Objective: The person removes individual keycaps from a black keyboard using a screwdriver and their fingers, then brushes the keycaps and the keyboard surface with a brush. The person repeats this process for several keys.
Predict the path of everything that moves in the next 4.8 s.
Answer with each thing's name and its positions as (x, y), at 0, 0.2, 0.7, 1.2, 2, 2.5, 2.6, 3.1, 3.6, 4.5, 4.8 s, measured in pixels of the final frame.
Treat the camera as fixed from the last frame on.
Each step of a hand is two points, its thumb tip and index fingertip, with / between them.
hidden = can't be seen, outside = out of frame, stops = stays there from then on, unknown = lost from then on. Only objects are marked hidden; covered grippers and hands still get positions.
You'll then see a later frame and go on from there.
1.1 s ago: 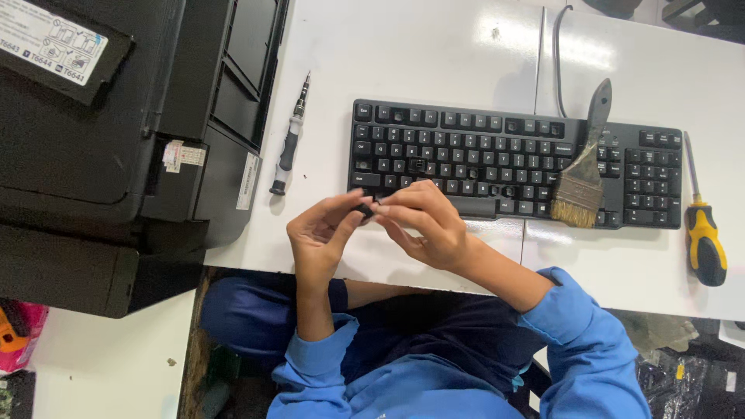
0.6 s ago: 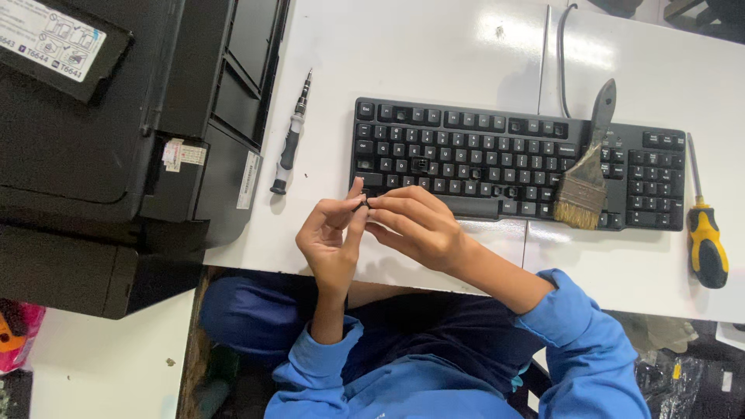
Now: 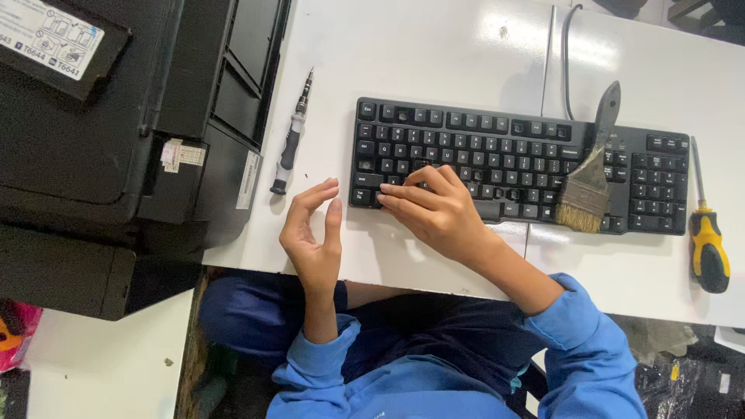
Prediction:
black keycap: (419, 165) (419, 165) (419, 165) hidden hidden (451, 162) (453, 158) (448, 161) (435, 172) (401, 197) (399, 197)
left hand: (339, 198)/(338, 191) (340, 198)/(339, 190) (369, 195)/(366, 190) (366, 197)/(363, 181) (368, 198)/(368, 181) (368, 199)/(366, 179) stops
right hand: (383, 200)/(382, 200) (380, 201)/(382, 201) (383, 206)/(389, 213) (436, 170)/(432, 174) (427, 176)/(429, 158) (449, 169)/(447, 148) (455, 164)/(452, 138) (448, 171)/(448, 147) (443, 168)/(428, 157) (404, 200)/(405, 206) (404, 200)/(402, 204)

